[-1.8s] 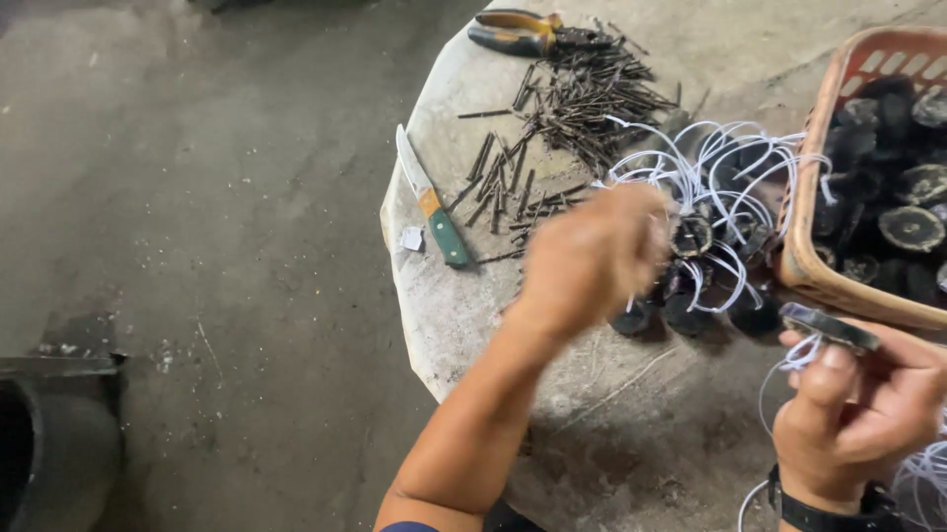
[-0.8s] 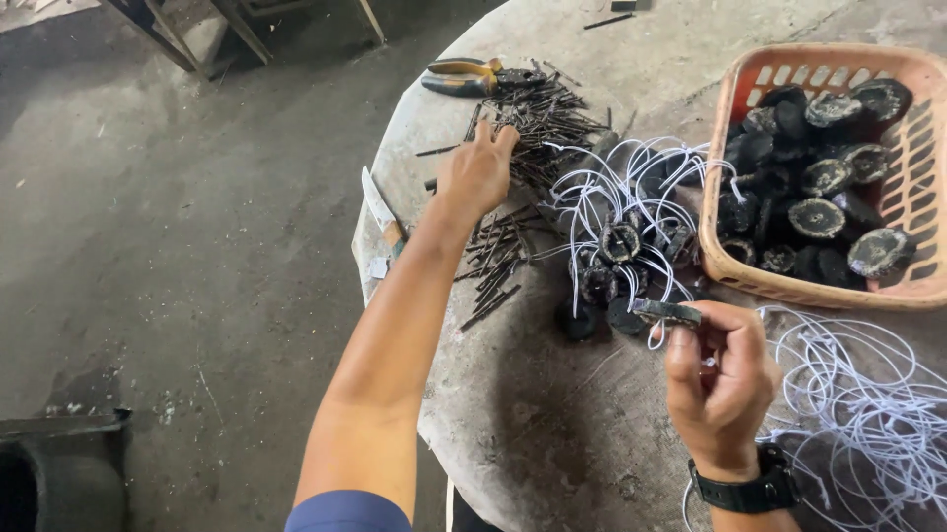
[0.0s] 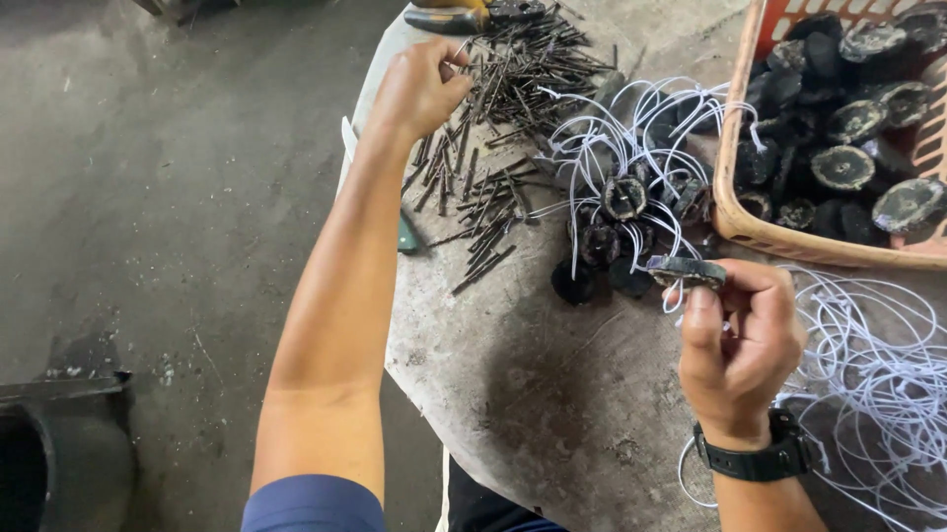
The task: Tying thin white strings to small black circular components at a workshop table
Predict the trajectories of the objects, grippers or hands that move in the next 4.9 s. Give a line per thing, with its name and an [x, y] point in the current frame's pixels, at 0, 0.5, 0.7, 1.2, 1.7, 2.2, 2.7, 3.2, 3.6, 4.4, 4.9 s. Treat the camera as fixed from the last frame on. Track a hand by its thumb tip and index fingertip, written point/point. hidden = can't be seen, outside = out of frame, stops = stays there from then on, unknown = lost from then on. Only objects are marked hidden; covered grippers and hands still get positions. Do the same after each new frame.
black round disc: [685, 270] [682, 266] [683, 265] [678, 266] [689, 261] [681, 259] [682, 245] [698, 242] [711, 245] [745, 226] [753, 231]
white string loop: [673, 297] [669, 292] [669, 290] [668, 292] [677, 287] [670, 284] [673, 272] [686, 267] [701, 263] [744, 253] [752, 257]
black-handled hook tool: hidden hidden hidden hidden hidden hidden hidden hidden [607, 212] [626, 221] [648, 240]
thin dark stick: hidden hidden hidden hidden hidden hidden [464, 82] [667, 206] [681, 224] [696, 221] [707, 240]
left hand: [460, 80]/[467, 72] [447, 111]/[469, 109] [476, 119]/[476, 126] [471, 114]/[469, 108] [436, 69]/[420, 83] [437, 82]/[453, 82] [463, 85]/[466, 83] [644, 193]/[637, 188] [663, 203]/[661, 203] [683, 225]/[673, 222] [686, 237]/[674, 236]
right hand: [705, 286]/[713, 281] [699, 284]/[707, 274] [700, 283]/[708, 274] [698, 285]/[704, 276] [707, 280]/[713, 270] [699, 281]/[701, 268] [701, 270]/[694, 261] [717, 262]/[706, 260] [734, 259]/[723, 262] [781, 243]/[758, 246] [790, 248]/[778, 253]

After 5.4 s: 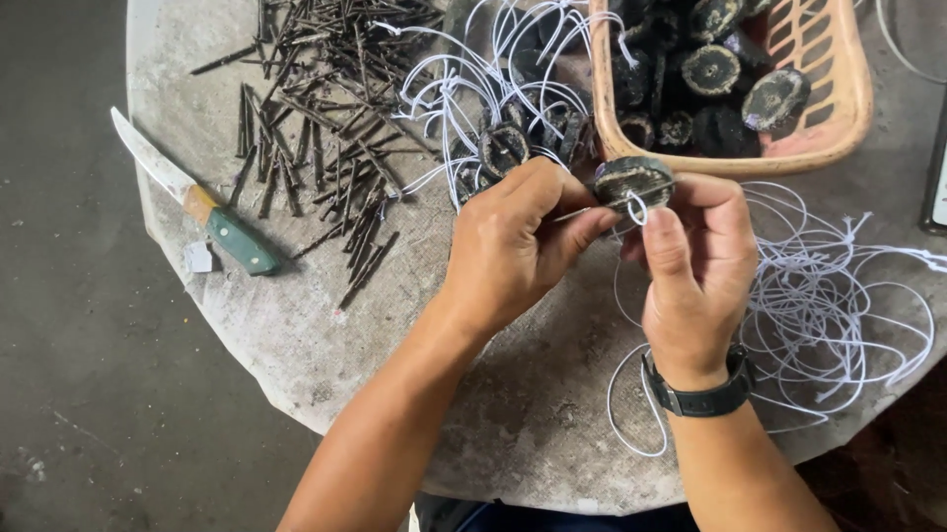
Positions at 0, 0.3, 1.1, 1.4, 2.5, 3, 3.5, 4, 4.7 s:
black round disc: [633, 182] [632, 193] [631, 203] [629, 204] [467, 111] [410, 108] [524, 157] [667, 128] [534, 190]
white string loop: [636, 208] [637, 223] [630, 235] [635, 237] [566, 178] [541, 182] [748, 164] [859, 2] [653, 181]
black-handled hook tool: [562, 219] [563, 224] [559, 221] [572, 232] [435, 239] [415, 231] [448, 263] [429, 257] [424, 214]
thin dark stick: [621, 202] [654, 203] [650, 215] [651, 223] [415, 126] [364, 120] hidden hidden hidden
left hand: [608, 215]/[581, 213] [614, 218]/[576, 220] [605, 218]/[575, 223] [607, 227]/[600, 209] [394, 139]/[417, 192] [346, 134]/[374, 149] [471, 184]/[492, 187] [379, 129]/[411, 134] [367, 112]/[401, 114]
right hand: [658, 214]/[667, 194] [657, 220]/[662, 177] [659, 221]/[658, 194] [660, 221]/[654, 198] [596, 235]/[605, 237] [597, 228]/[604, 237] outside/[885, 209] outside unknown

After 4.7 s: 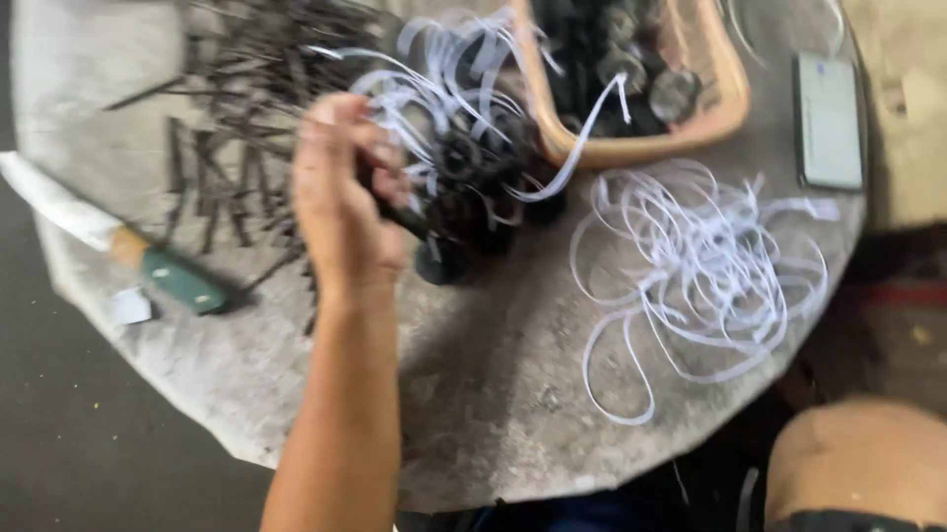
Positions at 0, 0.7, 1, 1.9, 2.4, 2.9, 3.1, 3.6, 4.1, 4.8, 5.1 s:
black round disc: hidden hidden hidden hidden [588, 75] [563, 132] [554, 131] [529, 154] [553, 177] [561, 172] [571, 178]
black-handled hook tool: [391, 207] [407, 165] [556, 217] [488, 165] [515, 141] [536, 155] [526, 155] [521, 184] [518, 209] hidden hidden
left hand: [326, 110]/[357, 113] [444, 138]/[442, 137] [553, 199]/[544, 199] [484, 159]/[470, 115] [493, 166]/[491, 151] [507, 170]/[513, 168] [509, 170]/[507, 169] [529, 181]/[506, 190] [530, 186]/[521, 205] [527, 191]/[527, 210] [554, 187]/[537, 206]

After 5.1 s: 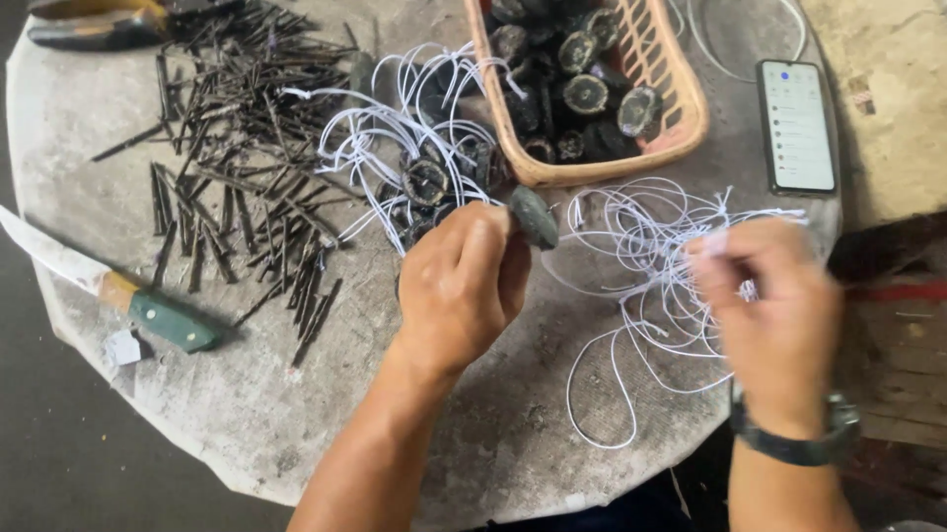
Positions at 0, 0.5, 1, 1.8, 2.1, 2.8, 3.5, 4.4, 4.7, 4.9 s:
black round disc: [534, 217] [583, 263] [602, 281] [597, 256] [598, 251] [609, 193] [530, 229] [561, 253] [559, 248] [568, 246]
white string loop: [713, 248] [853, 328] [709, 234] [710, 227] [681, 262] [609, 231] hidden [557, 277] [559, 271] [566, 269]
left hand: [518, 228]/[505, 245] [567, 267]/[552, 275] [572, 281]/[569, 289] [588, 272]/[588, 277] [586, 267]/[578, 280] [573, 254]/[593, 227] [506, 283]/[501, 260] [291, 243]/[328, 239] [130, 179]/[140, 192] [181, 209]/[160, 236]
right hand: [700, 252]/[707, 253] [927, 190]/[886, 196] [806, 165]/[780, 170] [812, 192]/[851, 169] [806, 239]/[809, 247] [650, 203]/[625, 218] [548, 238]/[536, 208] [588, 264]/[574, 232] [585, 264]/[571, 225] [595, 259]/[576, 224]

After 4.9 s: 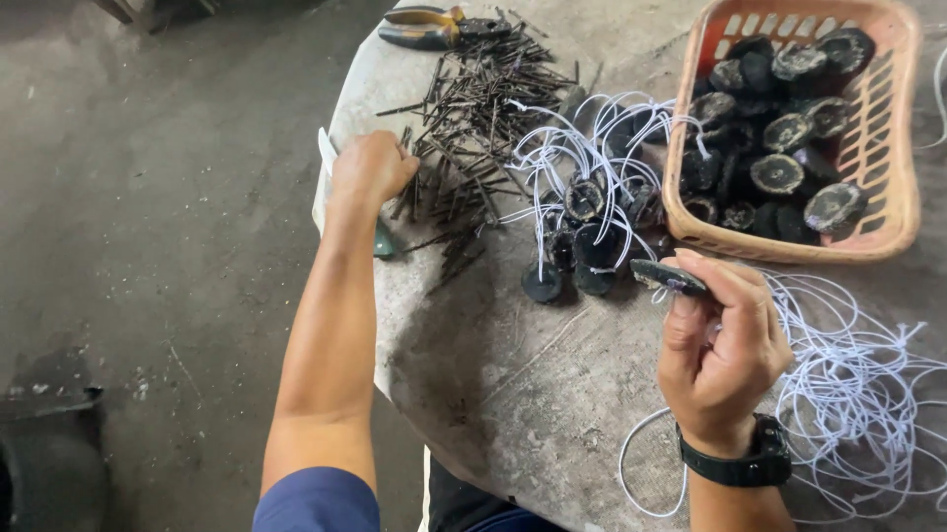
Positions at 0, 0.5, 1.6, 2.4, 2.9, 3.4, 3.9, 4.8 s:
black round disc: [670, 278] [689, 277] [695, 273] [697, 267] [695, 264] [682, 269] [658, 268] [640, 272]
white string loop: [660, 296] [681, 296] [688, 292] [691, 286] [690, 281] [675, 286] [653, 284] [639, 277]
black-handled hook tool: hidden hidden hidden hidden [407, 123] [429, 248] [417, 318] [543, 245]
thin dark stick: hidden hidden hidden hidden hidden hidden [515, 379] [602, 266]
left hand: [411, 162]/[393, 174] [404, 164]/[400, 167] [416, 161]/[416, 166] [408, 137]/[404, 150] [435, 130]/[429, 144] [457, 264]/[450, 272] [519, 351]/[525, 348] [593, 238]/[592, 255]
right hand: [688, 295]/[687, 264] [707, 299]/[710, 263] [713, 293]/[707, 265] [715, 287]/[709, 258] [714, 281]/[713, 254] [692, 285]/[694, 261] [668, 289]/[674, 262] [663, 273]/[654, 270]

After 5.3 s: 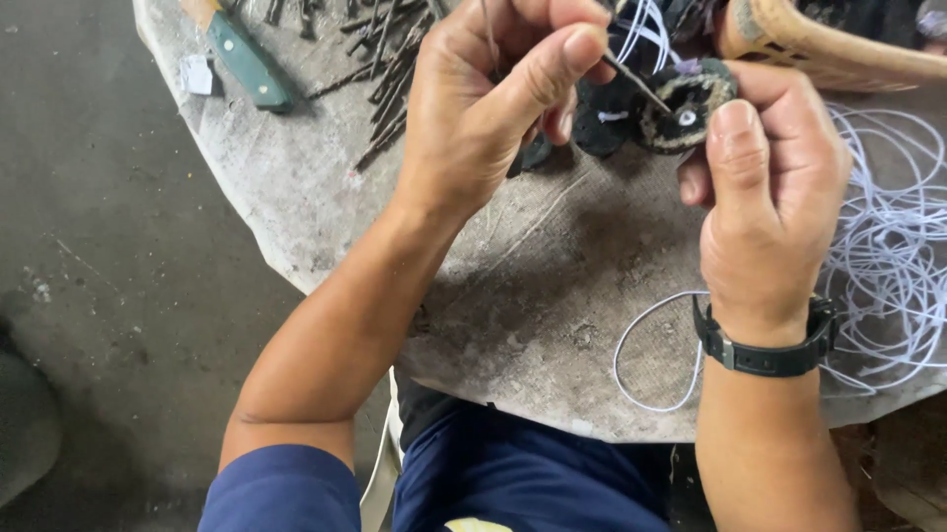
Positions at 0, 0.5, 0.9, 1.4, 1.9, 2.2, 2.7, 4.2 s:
black round disc: [688, 108] [688, 102] [695, 92] [697, 89] [692, 95] [688, 97] [580, 11] [666, 132]
white string loop: [687, 117] [689, 112] [697, 117] [709, 103] [695, 117] [687, 127] [635, 90] [667, 132]
black-handled hook tool: [503, 66] [506, 74] [540, 87] [562, 109] [568, 109] [587, 123] [501, 143] [566, 98]
thin dark stick: [636, 83] [642, 78] [651, 91] [720, 94] [713, 109] [694, 112] hidden [690, 146]
left hand: [589, 44]/[592, 30] [594, 39]/[587, 41] [638, 77]/[609, 88] [658, 107]/[613, 117] [644, 107]/[605, 123] [647, 114]/[628, 106] [532, 6]/[536, 51] [624, 111]/[608, 134]
right hand: [735, 104]/[705, 100] [739, 96]/[707, 95] [747, 100]/[701, 57] [728, 114]/[690, 60] [724, 120]/[691, 63] [723, 121]/[683, 73] [634, 140]/[628, 126] [658, 170]/[666, 115]

